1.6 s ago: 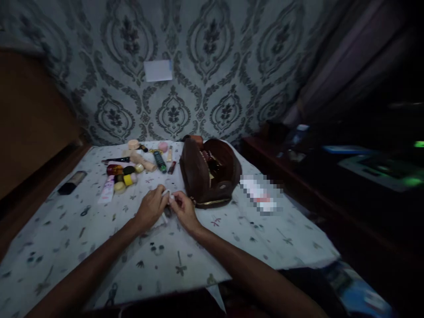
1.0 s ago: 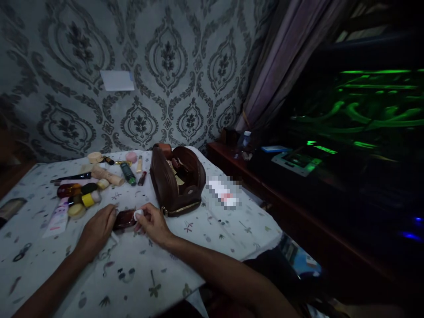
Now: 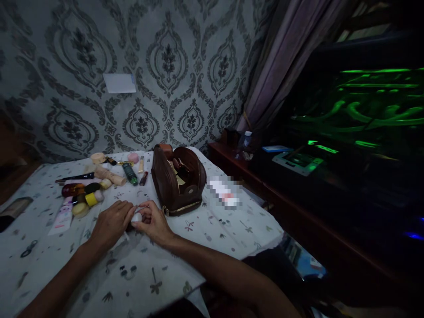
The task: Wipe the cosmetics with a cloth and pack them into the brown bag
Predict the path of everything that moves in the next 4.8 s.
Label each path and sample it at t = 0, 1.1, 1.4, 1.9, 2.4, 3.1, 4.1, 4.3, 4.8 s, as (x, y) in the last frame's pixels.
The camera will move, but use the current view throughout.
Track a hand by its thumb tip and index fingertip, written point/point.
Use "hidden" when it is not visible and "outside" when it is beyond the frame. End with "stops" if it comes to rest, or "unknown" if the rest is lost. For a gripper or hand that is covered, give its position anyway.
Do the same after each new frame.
dark red bottle with white cap: (131, 219) (121, 228) (127, 224) (127, 230) (128, 228) (131, 229) (123, 241) (119, 247) (121, 236)
white wiping cloth: (125, 235) (101, 251) (112, 240) (109, 258) (117, 249) (124, 264) (107, 243) (119, 237) (102, 269)
left hand: (134, 208)/(131, 215) (110, 214)/(107, 225) (121, 206)/(120, 210) (132, 216)/(127, 228) (127, 209)/(124, 218) (135, 228)/(136, 222) (115, 207)/(115, 213) (121, 202)/(125, 201) (126, 246)/(120, 232)
right hand: (130, 226)/(138, 209) (132, 219)/(132, 216) (132, 221)/(130, 214) (132, 225)/(130, 218) (131, 227)/(130, 220) (133, 230)/(133, 221) (133, 231)/(127, 226) (129, 235)/(127, 227) (127, 231)/(128, 225)

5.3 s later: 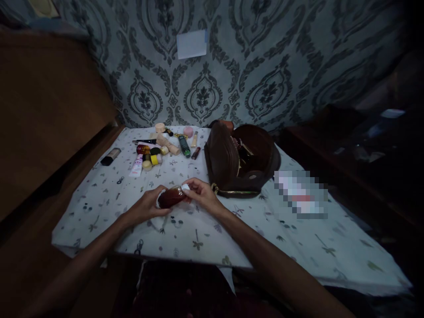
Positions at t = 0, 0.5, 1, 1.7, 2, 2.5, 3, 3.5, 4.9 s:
dark red bottle with white cap: (172, 197) (184, 185) (187, 189) (193, 197) (193, 195) (192, 189) (198, 185) (193, 185) (190, 184)
white wiping cloth: (158, 219) (171, 213) (178, 200) (173, 201) (177, 199) (182, 203) (189, 200) (183, 189) (188, 196)
left hand: (172, 208)/(171, 196) (182, 196)/(173, 194) (184, 175)/(184, 172) (186, 176)/(180, 185) (183, 170)/(184, 180) (195, 181)/(197, 164) (188, 192)/(201, 180) (188, 172)/(191, 170) (197, 193)/(194, 178)
right hand: (183, 190)/(182, 186) (188, 184)/(183, 179) (184, 191)/(179, 186) (190, 182)/(186, 189) (189, 180)/(182, 189) (194, 176)/(188, 179) (196, 173)/(197, 173) (193, 176)/(194, 175) (191, 178)/(190, 177)

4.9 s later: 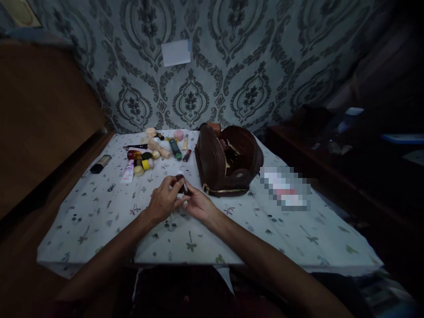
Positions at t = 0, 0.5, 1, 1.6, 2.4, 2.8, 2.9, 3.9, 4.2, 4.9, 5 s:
dark red bottle with white cap: (182, 186) (183, 194) (180, 198) (183, 199) (254, 148) (246, 156) (245, 158) hidden hidden hidden hidden
white wiping cloth: (180, 198) (165, 207) (169, 217) (169, 206) (171, 207) (171, 207) (172, 207) hidden hidden hidden hidden
left hand: (188, 195)/(185, 181) (172, 174)/(175, 173) (181, 182)/(181, 180) (183, 169)/(181, 173) (189, 187)/(193, 187) (189, 188)/(193, 188) (189, 188)/(193, 188) (189, 188)/(192, 188) (190, 186)/(192, 187) (192, 184)/(194, 186) (192, 184)/(194, 186)
right hand: (182, 180)/(181, 179) (182, 177)/(176, 190) unknown

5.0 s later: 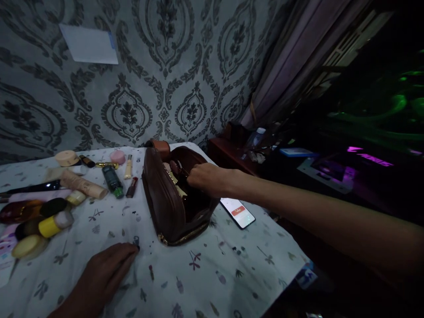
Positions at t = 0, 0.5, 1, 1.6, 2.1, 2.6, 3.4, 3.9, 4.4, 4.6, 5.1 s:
white wiping cloth: hidden hidden hidden outside outside (89, 295) (89, 295) (89, 295) (95, 277) (85, 279) outside
small jar with yellow lid: (55, 224) (55, 224) (55, 224) (55, 224) (55, 224) (55, 224) (69, 228) (120, 257) (121, 253) (123, 252) (114, 281)
left hand: (134, 260)/(140, 251) (131, 262)/(139, 250) (131, 260)/(138, 252) (130, 259)/(137, 254) (128, 257)/(133, 255) (89, 255)/(92, 243) (77, 233)/(72, 220) (105, 269)/(111, 248) (81, 281)/(96, 256) (82, 263)/(92, 244) (106, 283)/(118, 250)
right hand: (199, 183)/(195, 186) (180, 218)/(182, 218) unknown

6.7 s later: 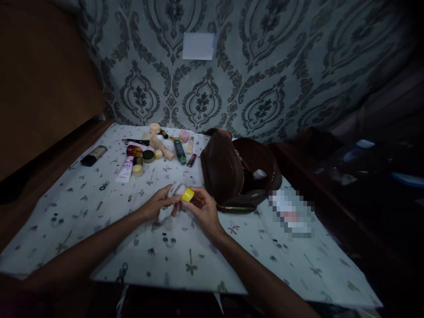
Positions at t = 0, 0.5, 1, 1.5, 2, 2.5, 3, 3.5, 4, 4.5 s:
white wiping cloth: (166, 207) (165, 207) (164, 209) (170, 207) (163, 212) (182, 198) (169, 206) (173, 198) (188, 201) (176, 211)
small jar with yellow lid: (185, 193) (183, 195) (182, 197) (187, 195) (178, 202) (190, 196) (184, 203) (186, 196) (190, 196) (183, 208)
left hand: (183, 196)/(180, 197) (183, 196)/(181, 198) (183, 198)/(183, 200) (181, 195)/(183, 189) (176, 189)/(173, 201) (177, 202)/(187, 195) (173, 190)/(177, 190) (179, 194)/(180, 184) (179, 206)/(189, 202) (177, 196)/(181, 200)
right hand: (183, 202)/(188, 191) (183, 199)/(183, 194) (180, 205)/(184, 191) (183, 200)/(189, 192) (178, 211)/(178, 195) (193, 190)/(188, 193) (188, 199)/(183, 198) (187, 195)/(185, 186) (185, 203)/(187, 190) (181, 216)/(186, 186)

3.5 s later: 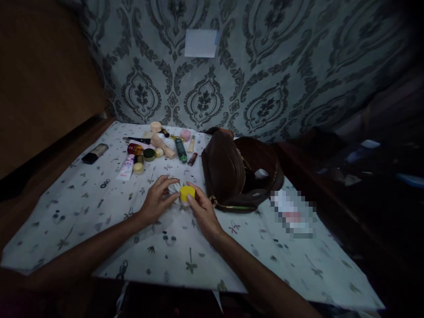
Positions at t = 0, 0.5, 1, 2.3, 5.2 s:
white wiping cloth: (174, 196) (185, 198) (175, 208) (175, 205) hidden
small jar with yellow lid: (187, 194) (191, 194) (183, 207) (180, 206) hidden
left hand: (179, 193)/(180, 182) (179, 205)/(190, 200) (177, 194)/(182, 199) (183, 207)/(184, 200) unknown
right hand: (188, 194)/(186, 184) (185, 201)/(188, 189) (181, 214)/(186, 184) (175, 217)/(185, 186) (246, 192)/(251, 190)

